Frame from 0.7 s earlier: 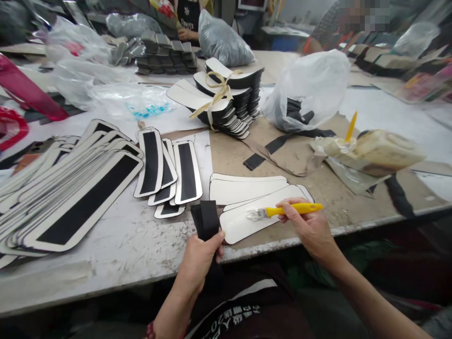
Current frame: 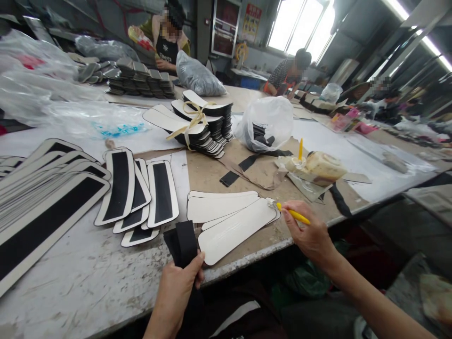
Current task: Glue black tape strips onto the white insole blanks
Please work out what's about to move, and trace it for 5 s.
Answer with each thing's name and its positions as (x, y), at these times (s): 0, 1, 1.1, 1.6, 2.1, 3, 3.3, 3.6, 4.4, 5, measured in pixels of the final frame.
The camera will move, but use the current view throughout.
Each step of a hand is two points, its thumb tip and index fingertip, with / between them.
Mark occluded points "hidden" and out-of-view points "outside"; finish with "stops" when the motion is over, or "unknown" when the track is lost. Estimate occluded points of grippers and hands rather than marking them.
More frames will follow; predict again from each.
yellow-handled glue brush: (290, 212) (251, 265) (257, 270) (225, 230) (206, 234) (258, 211) (258, 210) (258, 210) (266, 204) (289, 220)
bunch of black tape strips: (183, 245) (211, 283) (207, 291) (167, 243) (175, 236) (176, 239) (176, 239) (178, 239) (178, 240) (163, 251)
white insole blank: (237, 231) (237, 231) (237, 231) (237, 231) (237, 231) (237, 231) (237, 231) (237, 231) (228, 239) (230, 237)
black tape strip: hidden (236, 239) (244, 246) (220, 243) (216, 241) (229, 235) (228, 235) (230, 235) stops
left hand: (205, 250)/(203, 264) (233, 296)/(240, 307) (232, 304)/(238, 316) (196, 246)/(193, 251) (198, 242)/(194, 255) (200, 244)/(193, 273) (200, 244)/(192, 275) (202, 244)/(195, 271) (201, 245)/(198, 273) (194, 255)/(188, 276)
right hand: (286, 213)/(283, 209) (239, 238)/(242, 245) (248, 232)/(248, 239) (217, 237)/(225, 244) (206, 238)/(210, 237) (253, 213)/(258, 213) (253, 213)/(258, 212) (252, 213)/(258, 213) (261, 207)/(267, 205) (265, 208)/(276, 215)

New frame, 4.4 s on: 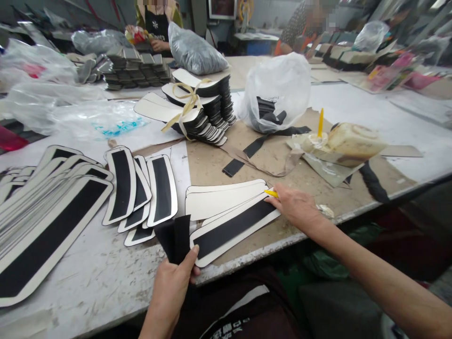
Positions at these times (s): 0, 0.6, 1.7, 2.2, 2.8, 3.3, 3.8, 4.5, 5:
yellow-handled glue brush: (274, 195) (300, 217) (284, 238) (281, 234) (272, 228) (268, 226) (275, 226) (283, 237) (268, 224)
bunch of black tape strips: (174, 240) (157, 254) (129, 276) (123, 278) (117, 274) (115, 275) (113, 276) (129, 276) (114, 272)
white insole blank: (235, 230) (228, 241) (200, 260) (200, 261) (192, 253) (191, 249) (194, 250) (208, 253) (197, 244)
black tape strip: (235, 229) (230, 236) (205, 253) (206, 254) (199, 246) (197, 244) (199, 245) (210, 249) (201, 241)
left hand: (199, 244)/(198, 272) (188, 257)/(185, 277) (167, 273)/(164, 275) (163, 277)/(158, 288) (156, 270)/(155, 289) (156, 267)/(155, 279) (159, 269)/(155, 282) (161, 273)/(160, 288) (151, 269)/(150, 262)
right hand: (268, 198)/(276, 196) (270, 203)/(285, 211) (256, 221)/(268, 227) (260, 219)/(271, 224) (249, 213)/(263, 219) (246, 214)/(252, 217) (251, 212)/(263, 216) (265, 209)/(272, 219) (250, 196)/(261, 210)

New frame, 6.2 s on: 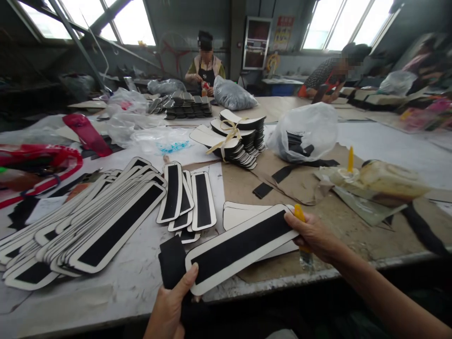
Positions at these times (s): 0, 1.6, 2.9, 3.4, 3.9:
yellow-handled glue brush: (303, 235) (326, 223) (381, 157) (352, 168) hidden
bunch of black tape strips: (172, 263) (234, 238) hidden hidden (220, 233)
white insole blank: (242, 247) (173, 181) stops
black tape strip: (242, 246) (174, 181) stops
white insole blank: (272, 250) (269, 240) (267, 245) stops
left hand: (199, 267)/(194, 268) (249, 243)/(238, 267) unknown
right hand: (282, 214)/(289, 226) (313, 220)/(314, 226) (386, 145)/(377, 152) (348, 170)/(348, 172) unknown

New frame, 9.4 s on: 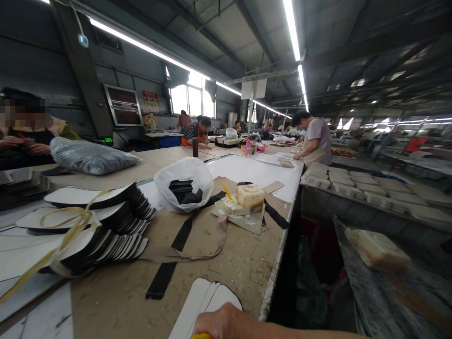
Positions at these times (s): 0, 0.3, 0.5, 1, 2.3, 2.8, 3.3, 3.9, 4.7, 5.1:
yellow-handled glue brush: hidden outside outside outside (214, 315) (215, 311) (227, 291) (234, 298) (250, 316) (249, 310)
white insole blank: (222, 299) (222, 299) (222, 299) (222, 299) (222, 299) (222, 299) (222, 299) (222, 299) outside (215, 329)

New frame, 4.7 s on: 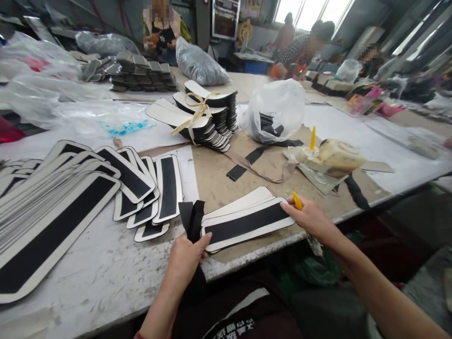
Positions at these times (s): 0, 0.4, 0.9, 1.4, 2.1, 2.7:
bunch of black tape strips: (191, 221) (180, 227) (167, 236) (166, 243) (166, 250) (171, 253)
white insole blank: (247, 224) (252, 219) (244, 230) (240, 241) (242, 241) (246, 242)
black tape strip: (247, 223) (252, 218) (244, 229) (240, 239) (242, 239) (246, 240)
left hand: (212, 232)/(204, 240) (203, 231)/(198, 235) (197, 241)/(194, 236) (199, 249)/(188, 240) (205, 248)/(189, 249) (207, 248)/(191, 237)
right hand: (282, 203)/(287, 209) (285, 203)/(291, 212) (279, 204)/(284, 215) (283, 216)/(282, 219) (289, 212)/(292, 219) (292, 214)/(292, 220)

